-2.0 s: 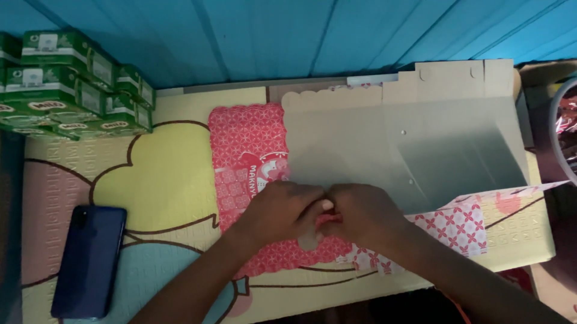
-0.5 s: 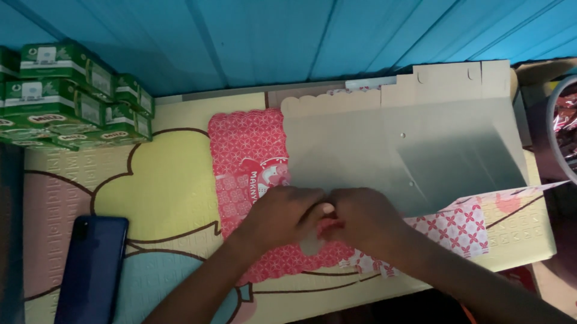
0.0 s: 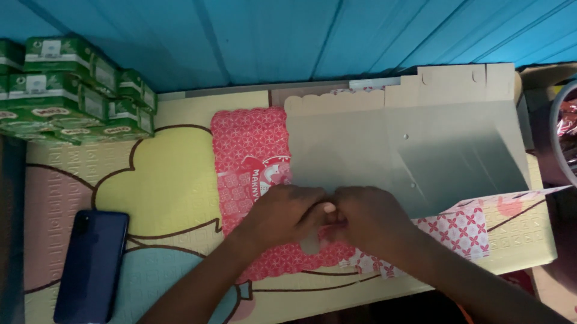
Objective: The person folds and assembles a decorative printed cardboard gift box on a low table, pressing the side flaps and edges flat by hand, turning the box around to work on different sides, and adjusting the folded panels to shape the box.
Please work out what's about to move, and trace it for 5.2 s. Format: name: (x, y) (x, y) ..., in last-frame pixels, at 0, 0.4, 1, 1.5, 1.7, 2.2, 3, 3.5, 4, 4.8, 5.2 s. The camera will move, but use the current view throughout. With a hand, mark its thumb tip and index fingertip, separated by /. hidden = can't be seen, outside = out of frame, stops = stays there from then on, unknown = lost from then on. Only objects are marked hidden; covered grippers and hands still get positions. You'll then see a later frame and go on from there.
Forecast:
left hand: (326, 203)/(321, 207) (327, 203)/(322, 206) (325, 204)/(321, 207) (326, 204)/(320, 208) (326, 203)/(318, 210) (327, 203)/(320, 211) (326, 210)/(317, 214) (326, 211)/(317, 214) (328, 220)/(315, 216) stops
right hand: (325, 237)/(335, 217) (329, 231)/(337, 214) (320, 234)/(335, 215) (336, 231)/(346, 215) (344, 229)/(353, 218) (343, 226)/(354, 218) (341, 230)/(354, 217) (341, 238)/(354, 222) (349, 232)/(359, 220) (349, 234)/(359, 220) (351, 236)/(366, 224)

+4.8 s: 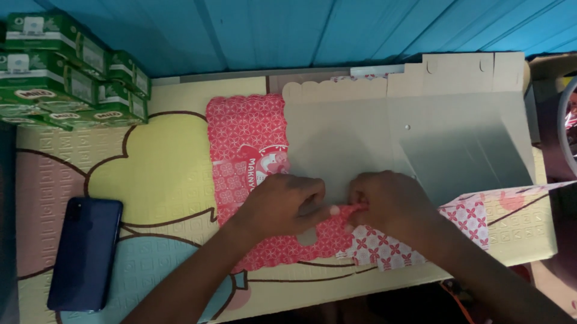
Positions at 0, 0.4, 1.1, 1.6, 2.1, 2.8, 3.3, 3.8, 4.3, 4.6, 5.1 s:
left hand: (328, 208)/(312, 206) (329, 206)/(314, 205) (328, 209)/(311, 205) (329, 211)/(310, 206) (327, 211)/(311, 202) (320, 209)/(310, 202) (321, 209)/(311, 202) (323, 205)/(315, 198) (321, 199)/(319, 198) (319, 192)/(319, 192) (316, 186)/(314, 184)
right hand: (348, 224)/(359, 209) (350, 226)/(366, 214) (357, 220)/(369, 207) (364, 219)/(373, 204) (380, 216)/(388, 201) (386, 214)/(397, 205) (380, 214)/(399, 203) (360, 217)/(375, 206) (341, 222)/(357, 208) (332, 223)/(347, 208) (313, 222)/(331, 207)

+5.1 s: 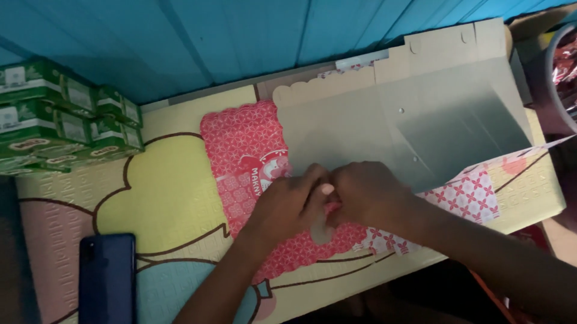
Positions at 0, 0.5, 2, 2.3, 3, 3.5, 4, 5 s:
unfolded cardboard gift box with grey inside and pink print: (399, 133) (399, 135) (405, 135) (407, 134) (417, 129) (399, 132) (398, 132) (395, 133)
left hand: (325, 190)/(321, 187) (323, 191)/(318, 188) (325, 191)/(323, 190) (324, 192)/(323, 191) (355, 204)/(353, 189) (363, 181)/(372, 134) (363, 181)/(370, 134) (355, 166)/(359, 133)
right hand: (328, 224)/(342, 207) (324, 221)/(335, 207) (381, 209)/(391, 192) (395, 208)/(406, 191) (388, 256)/(398, 204) (368, 272)/(382, 209) (373, 277)/(384, 217) (359, 288)/(371, 221)

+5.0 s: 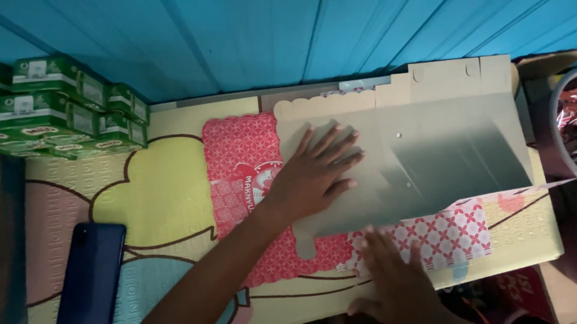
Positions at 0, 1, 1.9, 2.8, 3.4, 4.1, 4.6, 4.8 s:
right hand: (345, 306)/(364, 241) (329, 297)/(340, 231) (324, 295)/(332, 225) (324, 297)/(338, 225) (326, 289)/(335, 222) (325, 295)/(336, 231) (330, 296)/(336, 229) (327, 293)/(333, 225)

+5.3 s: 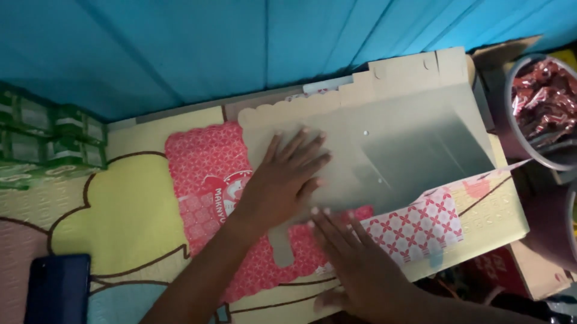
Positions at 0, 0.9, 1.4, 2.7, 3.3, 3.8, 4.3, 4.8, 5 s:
right hand: (312, 307)/(312, 227) (314, 292)/(324, 214) (314, 279)/(318, 210) (310, 283)/(315, 208) (310, 283)/(315, 208) (308, 286)/(311, 211) stops

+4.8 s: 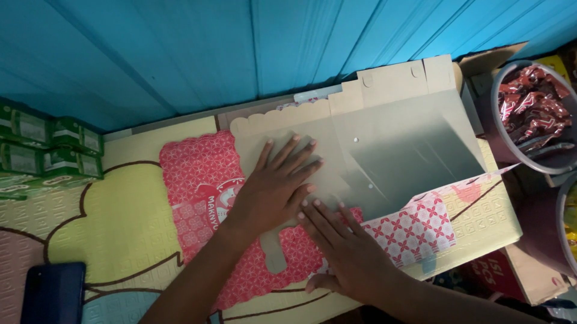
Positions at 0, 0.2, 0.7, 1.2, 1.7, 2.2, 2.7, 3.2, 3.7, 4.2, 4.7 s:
left hand: (309, 188)/(319, 162) (308, 187)/(319, 162) (307, 188)/(318, 162) (308, 188)/(318, 162) (309, 188)/(319, 162) (308, 189)/(320, 162) (309, 189)/(319, 163) (309, 189)/(320, 162) (307, 190)/(320, 164) (307, 192)/(319, 166) (305, 191)/(306, 166)
right hand: (301, 291)/(302, 217) (302, 295)/(302, 218) (302, 293)/(302, 219) (301, 296)/(302, 220) (301, 296)/(301, 220) (300, 295)/(302, 220) (301, 296)/(302, 220) (302, 298)/(305, 222) (301, 295)/(305, 222) (310, 291)/(309, 228) (312, 293)/(313, 233)

